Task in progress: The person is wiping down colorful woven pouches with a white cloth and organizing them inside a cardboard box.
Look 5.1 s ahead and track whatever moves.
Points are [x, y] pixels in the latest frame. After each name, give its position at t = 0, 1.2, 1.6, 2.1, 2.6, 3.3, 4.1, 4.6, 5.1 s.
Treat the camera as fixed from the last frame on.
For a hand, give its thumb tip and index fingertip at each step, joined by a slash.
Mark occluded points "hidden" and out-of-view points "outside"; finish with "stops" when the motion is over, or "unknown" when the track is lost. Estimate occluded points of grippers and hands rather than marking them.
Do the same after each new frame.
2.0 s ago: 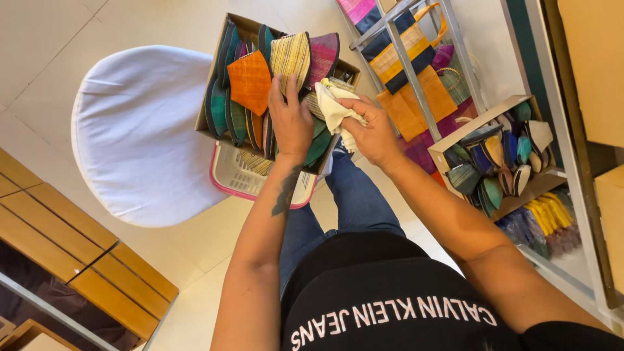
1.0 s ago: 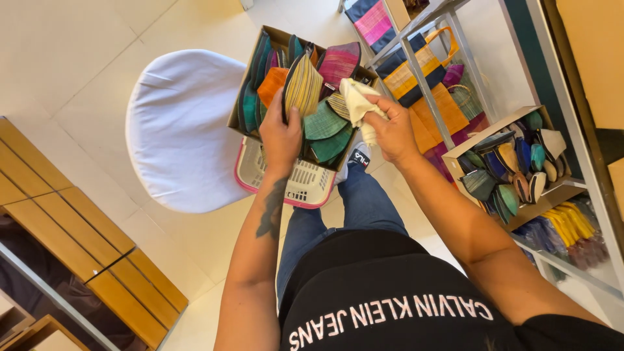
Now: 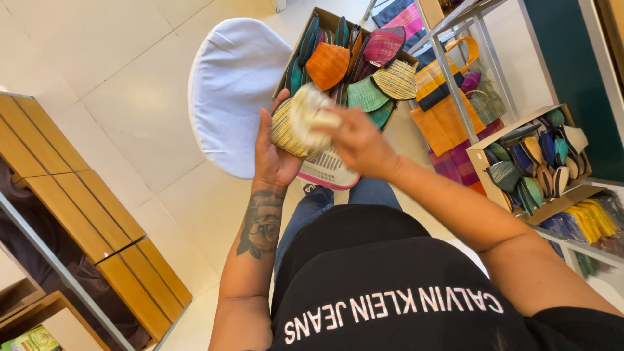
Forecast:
white cloth: [312, 117] [353, 88] [307, 136] [303, 122] [323, 94] [305, 109] [317, 155] [333, 129] [402, 80]
yellow woven pouch: [288, 128] [306, 122] [288, 120] [290, 144] [292, 127] [290, 139] [313, 138] stops
left hand: [260, 110]/[283, 91] [290, 129]/[300, 87] [272, 107]/[289, 83] [275, 116]/[300, 106] [263, 106]/[301, 96] [266, 108]/[301, 98] [308, 145]/[295, 134] [318, 124]/[316, 119] [388, 73]/[386, 53]
right hand: [334, 134]/[316, 126] [356, 103]/[355, 70] [317, 163]/[305, 146] [323, 146]/[298, 137] [334, 133]/[320, 117] [324, 141]/[301, 127] [324, 164]/[314, 152] [339, 141]/[329, 125] [405, 94]/[403, 76]

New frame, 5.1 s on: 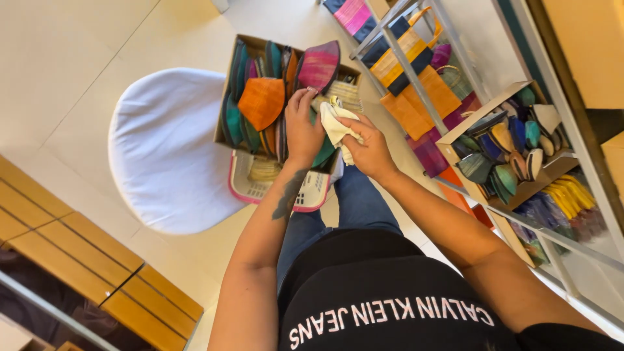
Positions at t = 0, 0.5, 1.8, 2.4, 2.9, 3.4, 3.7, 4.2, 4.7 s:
white cloth: [335, 124] [353, 109] [245, 192] [256, 208] [208, 242] [248, 203] [276, 211] [269, 203] [214, 259]
magenta woven pouch: [319, 64] [312, 65] [271, 144] [227, 193] [197, 205] [219, 203] [231, 204] [226, 227] [199, 229]
left hand: [323, 110]/[315, 90] [323, 89]/[309, 64] [253, 190]/[249, 175] [186, 219]/[213, 164] [167, 214]/[212, 190] [187, 213]/[202, 195] [201, 218]/[195, 200] [227, 241]/[206, 227] [240, 232]/[207, 217]
right hand: [342, 138]/[335, 119] [358, 123]/[350, 105] [272, 210]/[243, 213] [263, 219]/[253, 200] [240, 258]/[211, 263] [261, 218]/[247, 201] [277, 206]/[274, 194] [275, 201]/[274, 192] [240, 272]/[213, 281]

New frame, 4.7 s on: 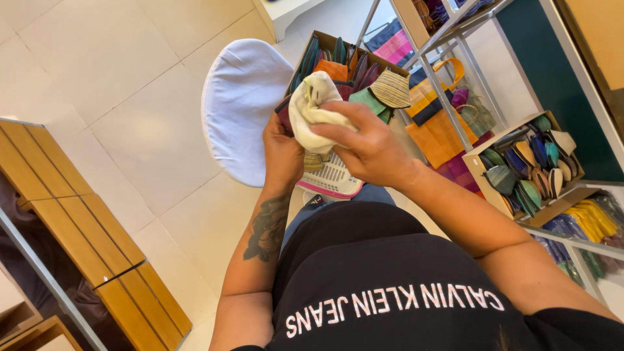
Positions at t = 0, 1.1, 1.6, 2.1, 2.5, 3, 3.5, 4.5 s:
white cloth: [316, 112] [309, 132] [315, 109] [311, 118] [314, 127] [315, 128] [316, 118] [313, 159]
magenta woven pouch: [288, 115] [306, 97] [302, 143] [297, 146] [300, 152] [300, 153] [301, 146] [304, 175]
left hand: [323, 124]/[300, 103] [269, 109]/[304, 96] [267, 104]/[306, 96] [264, 108]/[307, 99] [274, 112]/[312, 107] [274, 112]/[310, 108] [276, 112]/[305, 106] [303, 159]/[295, 154]
right hand: [328, 140]/[311, 129] [329, 153]/[307, 146] [336, 132]/[310, 128] [333, 139]/[306, 133] [332, 147]/[309, 139] [330, 147]/[308, 139] [330, 141]/[310, 130] [319, 168]/[310, 159]

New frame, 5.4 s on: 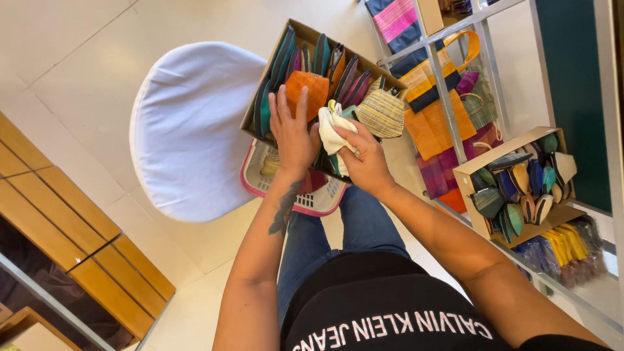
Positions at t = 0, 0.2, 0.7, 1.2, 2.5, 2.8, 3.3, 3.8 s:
white cloth: [334, 130] [337, 130] [338, 132] [328, 155] [319, 233] [323, 213] [303, 227] [320, 215]
orange woven pouch: [307, 94] [304, 97] [298, 102] [302, 164] [307, 221] [306, 222] [287, 227] [292, 219]
left hand: [317, 124]/[305, 88] [315, 128]/[303, 83] [312, 124]/[284, 85] [283, 151]/[313, 147] [302, 179]/[314, 169] [263, 190]/[313, 179] [251, 184]/[297, 169] [267, 186]/[296, 171]
right hand: [336, 147]/[332, 129] [340, 148]/[336, 130] [339, 149]/[337, 132] [336, 181]/[322, 166] [321, 253]/[316, 234] [326, 231]/[319, 217] [312, 246]/[297, 240] [329, 234]/[312, 226]

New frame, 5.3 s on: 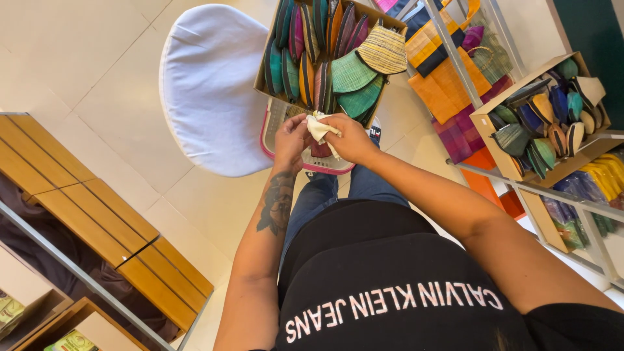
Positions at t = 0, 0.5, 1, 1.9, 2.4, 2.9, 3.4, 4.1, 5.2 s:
white cloth: [321, 129] [369, 83] [400, 36] [376, 66] [337, 130] [373, 107] [334, 65] [318, 58] [351, 43]
straw pouch with dark stripes: [383, 50] [383, 50] [381, 36] [354, 56] [320, 103] [316, 87] [310, 88] [304, 93] [304, 89]
left hand: [306, 121]/[304, 115] [356, 88]/[352, 71] [378, 47]/[366, 26] [349, 67]/[338, 42] [308, 97]/[304, 80] [294, 88]/[287, 66] [323, 98]/[304, 77] [318, 94]/[287, 62] [254, 87]/[298, 62]
right hand: [324, 137]/[318, 124] [371, 94]/[367, 77] [401, 45]/[402, 28] [382, 61]/[380, 51] [338, 136]/[328, 118] [387, 114]/[365, 95] [361, 93]/[342, 70] [343, 80]/[321, 77] [364, 89]/[365, 45]

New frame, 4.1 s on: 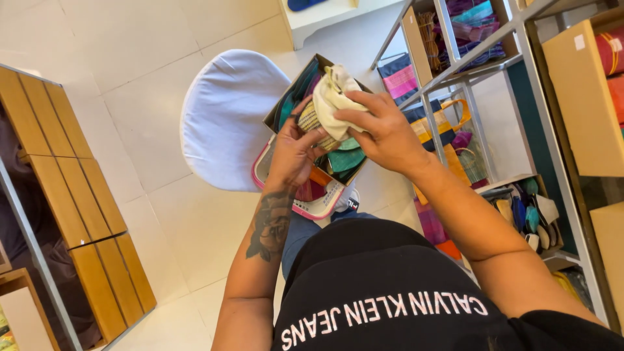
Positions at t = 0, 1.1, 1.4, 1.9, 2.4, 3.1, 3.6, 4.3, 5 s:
white cloth: [337, 100] [366, 93] [345, 97] [341, 102] [337, 111] [326, 117] [335, 106] [302, 131] [298, 145]
straw pouch with dark stripes: [316, 125] [319, 120] [312, 126] [315, 130] [317, 139] [315, 145] [313, 133] [288, 146] [287, 134]
left hand: [327, 130]/[310, 98] [280, 104]/[320, 100] [280, 107]/[317, 100] [283, 110]/[322, 102] [307, 121]/[324, 102] [296, 124]/[319, 114] [285, 122]/[317, 108] [283, 134]/[280, 116] [302, 144]/[292, 136]
right hand: [351, 124]/[335, 114] [365, 129]/[376, 97] [358, 130]/[350, 112] [355, 126]/[342, 112] [331, 141]/[334, 119] [336, 140]/[327, 112] [341, 130]/[336, 103] [309, 144]/[297, 128] [303, 155]/[297, 143]

